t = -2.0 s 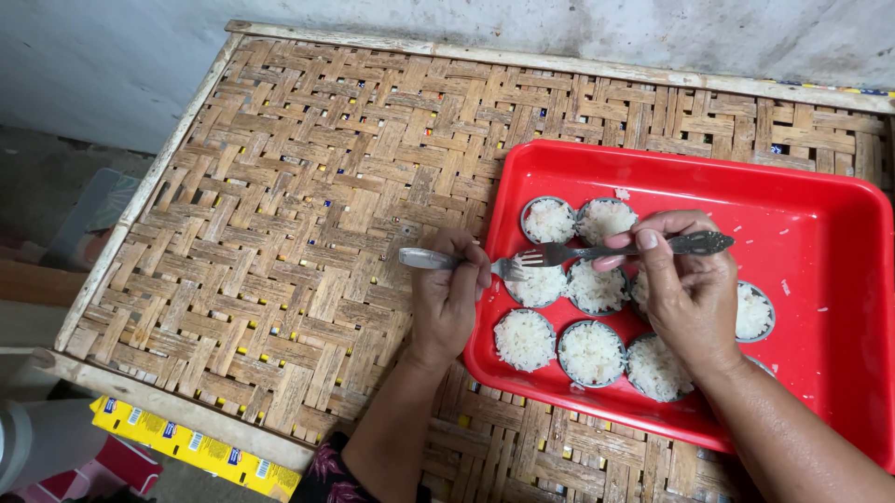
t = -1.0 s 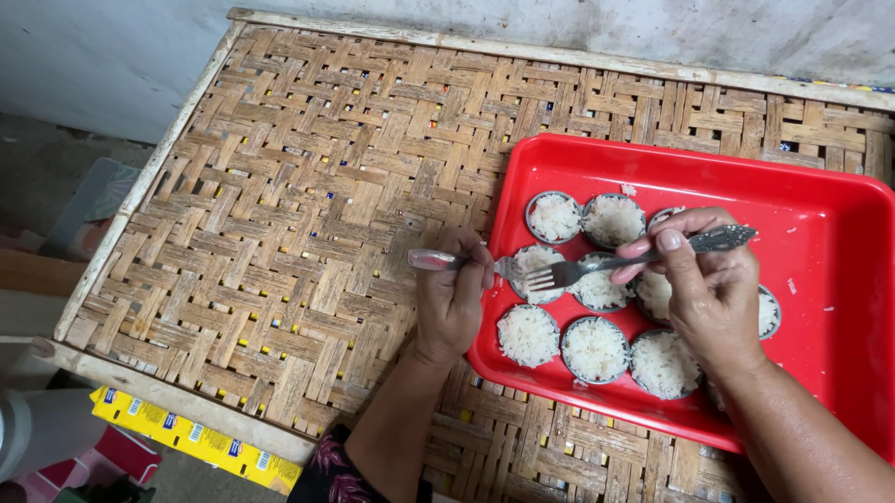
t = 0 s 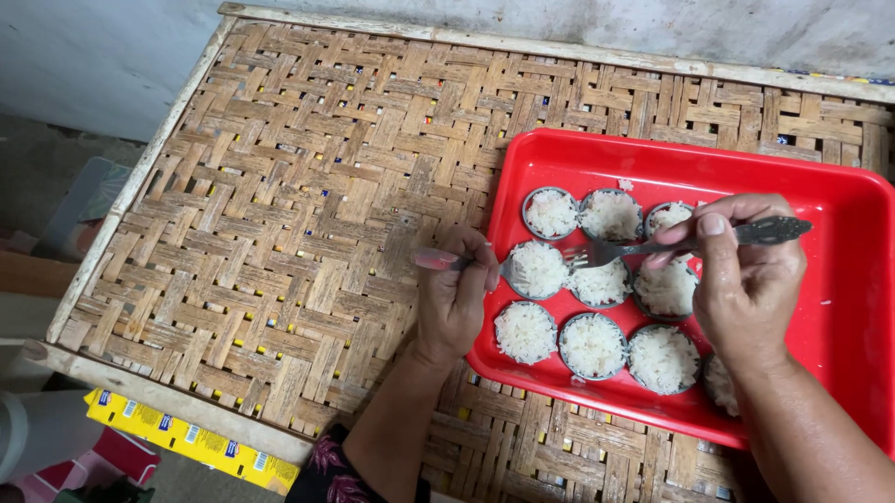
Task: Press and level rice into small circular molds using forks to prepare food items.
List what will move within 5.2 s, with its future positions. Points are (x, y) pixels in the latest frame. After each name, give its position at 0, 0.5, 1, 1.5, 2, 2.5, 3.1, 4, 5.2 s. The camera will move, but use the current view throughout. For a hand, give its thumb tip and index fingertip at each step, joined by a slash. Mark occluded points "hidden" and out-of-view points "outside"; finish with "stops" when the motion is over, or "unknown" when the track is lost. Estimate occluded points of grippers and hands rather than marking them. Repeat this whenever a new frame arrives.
plain silver fork: (468, 264) (487, 267) (484, 269) (483, 262) (482, 257) (466, 230) (494, 182) (491, 181) (512, 189)
metal fork with ornate handle: (685, 245) (666, 257) (657, 262) (655, 256) (667, 253) (703, 191) (667, 176) (671, 178) (763, 158)
left hand: (481, 268)/(490, 263) (499, 268)/(507, 261) (497, 269)/(505, 263) (498, 261)/(503, 256) (494, 258)/(501, 253) (482, 225)/(487, 221) (498, 175)/(506, 184) (500, 176)/(510, 186) (526, 188)/(533, 185)
right hand: (707, 219)/(710, 219) (676, 237)/(678, 234) (665, 241)/(671, 237) (665, 241)/(671, 237) (683, 231)/(687, 228) (727, 169)/(723, 169) (697, 157)/(683, 153) (699, 156)/(686, 154) (790, 129)/(793, 130)

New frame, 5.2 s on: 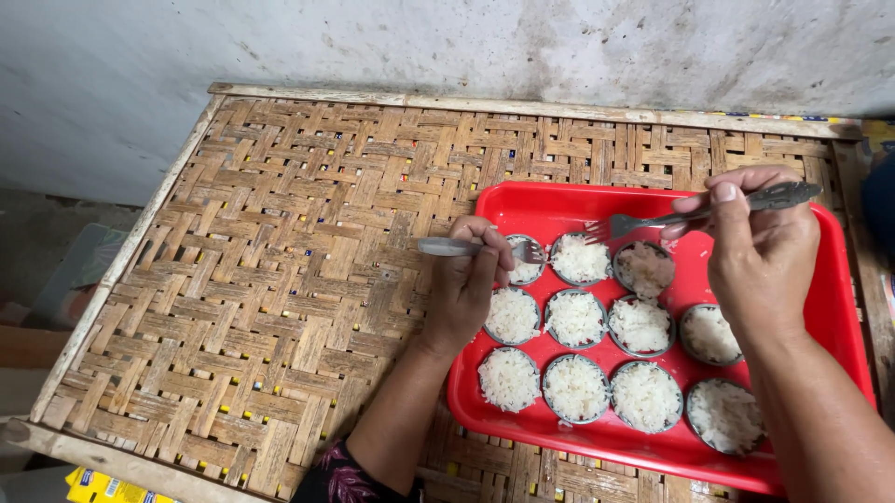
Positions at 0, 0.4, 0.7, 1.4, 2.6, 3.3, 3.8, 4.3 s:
plain silver fork: (480, 250) (533, 258) (524, 253) (511, 249) (480, 253) (479, 254) stops
metal fork with ornate handle: (699, 214) (668, 243) (707, 222) (704, 218) (627, 252) (620, 256) (631, 245) (624, 253)
left hand: (493, 248)/(499, 246) (547, 264)/(557, 260) (535, 258)/(545, 256) (522, 251)/(529, 251) (483, 258)/(493, 259) (486, 255)/(493, 255) (479, 257)/(482, 254) (480, 260)/(488, 259)
right hand: (718, 188)/(721, 189) (682, 218)/(682, 219) (722, 203)/(720, 200) (728, 196)/(720, 190) (636, 240)/(632, 237) (640, 239)/(631, 236) (652, 228)/(647, 226) (642, 233)/(635, 233)

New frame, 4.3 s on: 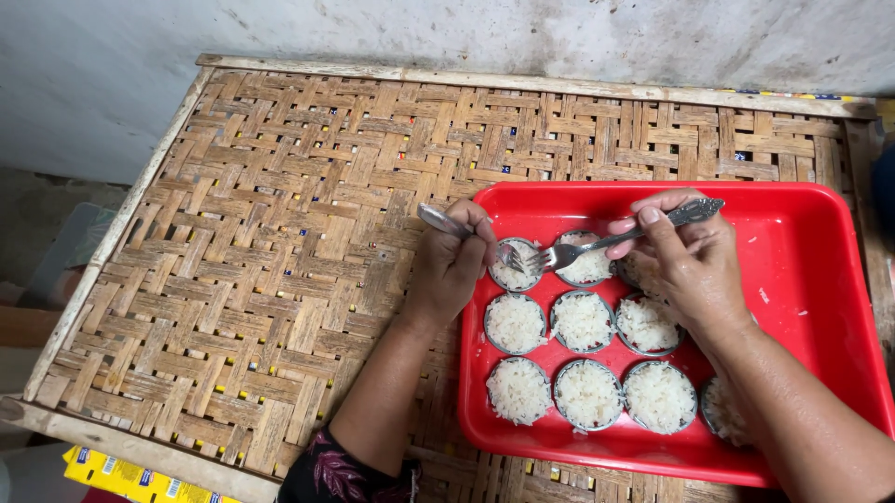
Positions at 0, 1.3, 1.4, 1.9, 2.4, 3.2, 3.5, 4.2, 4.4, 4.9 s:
plain silver fork: (471, 238) (474, 241) (478, 243) (515, 249) (531, 247) (530, 246) (537, 247) (529, 250) (515, 246) (509, 246)
metal fork with ornate handle: (628, 235) (616, 242) (627, 237) (696, 240) (724, 237) (711, 261) (723, 245) (698, 244) (701, 245) (692, 244)
left hand: (479, 242)/(488, 241) (479, 243)/(492, 253) (480, 250)/(496, 254) (527, 249)/(531, 251) (539, 253)/(546, 250) (544, 247)/(547, 250) (549, 252)/(553, 253) (539, 254)/(543, 254) (528, 250)/(532, 249) (524, 248)/(529, 248)
right hand: (647, 214)/(639, 213) (636, 217)/(627, 216) (655, 212)/(646, 212) (720, 223)/(708, 224) (750, 221)/(750, 218) (721, 238)/(721, 238) (755, 226)/(758, 224) (722, 228)/(716, 224) (728, 227)/(723, 225) (716, 230)/(711, 227)

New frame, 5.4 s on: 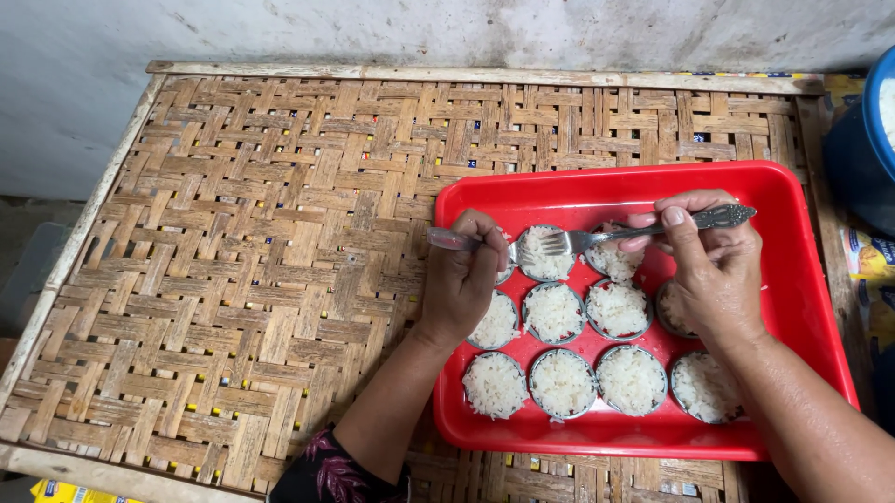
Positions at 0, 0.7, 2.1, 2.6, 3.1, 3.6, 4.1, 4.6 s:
plain silver fork: (480, 246) (489, 252) (500, 257) (500, 255) (504, 257) (478, 245) stops
metal fork with ornate handle: (647, 231) (641, 243) (683, 236) (658, 241) (666, 242) (648, 244) stops
left hand: (490, 251)/(499, 249) (501, 256)/(508, 257) (513, 265)/(520, 265) (512, 262)/(519, 263) (515, 266)/(522, 266) (488, 251)/(496, 247) (495, 253)/(503, 250) (487, 250)/(494, 248)
right hand: (674, 215)/(671, 210) (664, 224)/(659, 221) (707, 216)/(707, 213) (682, 222)/(684, 218) (683, 223)/(686, 218) (662, 225)/(659, 223) (670, 220)/(668, 216) (660, 225)/(656, 222)

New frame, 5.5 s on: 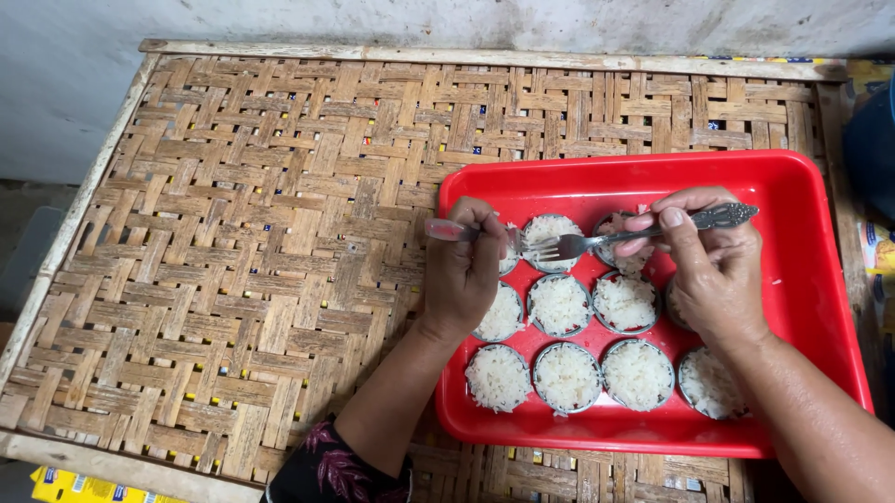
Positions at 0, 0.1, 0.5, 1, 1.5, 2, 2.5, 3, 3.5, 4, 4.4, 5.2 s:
plain silver fork: (481, 235) (477, 235) (469, 233) (460, 232) (462, 236) (467, 237) (459, 236) (454, 236) (458, 241) (466, 239) stops
metal fork with ornate handle: (647, 232) (649, 231) (644, 237) (623, 237) (616, 243) (621, 237) (603, 237) (626, 237) (610, 242) (609, 243) (627, 233) (679, 211)
left hand: (492, 237)/(498, 235) (488, 239)/(495, 234) (480, 238)/(487, 233) (466, 235)/(476, 231) (469, 235)/(478, 232) (474, 235)/(485, 238) (464, 238)/(474, 237) (466, 234)/(475, 233) (475, 243)/(481, 240) (475, 234)/(482, 238) stops
right hand: (667, 215)/(660, 211) (669, 212)/(662, 209) (668, 221)/(663, 213) (644, 235)/(634, 227) (638, 244)/(629, 237) (638, 240)/(629, 232) (629, 234)/(618, 232) (643, 230)/(636, 227) (628, 242)/(620, 234) (627, 245)/(616, 239) (648, 235)/(640, 227) (714, 203)/(710, 197)

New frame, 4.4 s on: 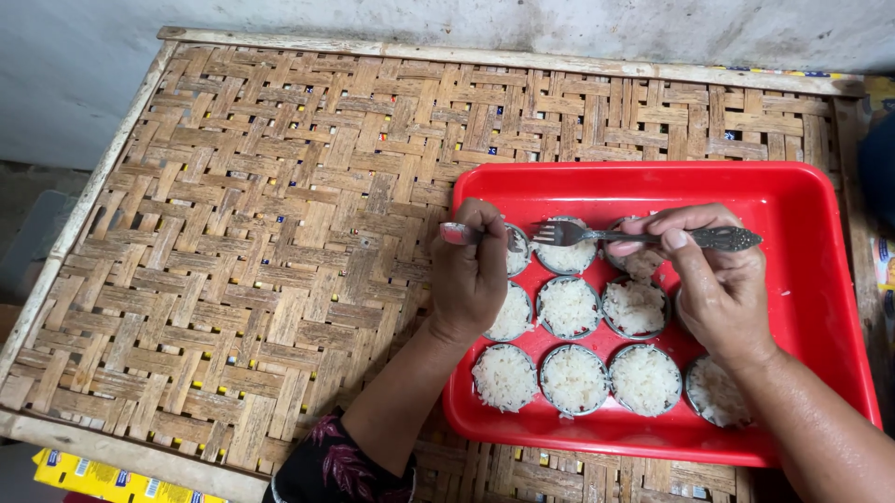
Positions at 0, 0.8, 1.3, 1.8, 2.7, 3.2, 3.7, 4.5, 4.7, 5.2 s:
plain silver fork: (482, 236) (483, 234) (545, 229) (626, 219) (619, 219) (615, 220) (626, 225) (627, 225) (610, 218) (611, 222)
metal fork with ornate handle: (647, 238) (702, 217) (825, 236) (845, 246) (800, 245) (797, 239) (845, 252) (823, 257) (807, 253) (794, 257)
left hand: (494, 234)/(502, 238) (499, 235)/(506, 233) (555, 236)/(568, 233) (635, 233)/(652, 232) (627, 236)/(641, 232) (624, 233)/(639, 229) (637, 240)/(650, 239) (638, 239)/(652, 234) (619, 230)/(632, 225) (620, 230)/(635, 228)
right hand: (669, 240)/(660, 232) (738, 210)/(734, 204) (880, 211)/(872, 195) (878, 226)/(873, 221) (828, 233)/(823, 231) (831, 229)/(824, 224) (874, 240)/(877, 233) (848, 242)/(847, 236) (846, 244)/(846, 233) (818, 248)/(821, 240)

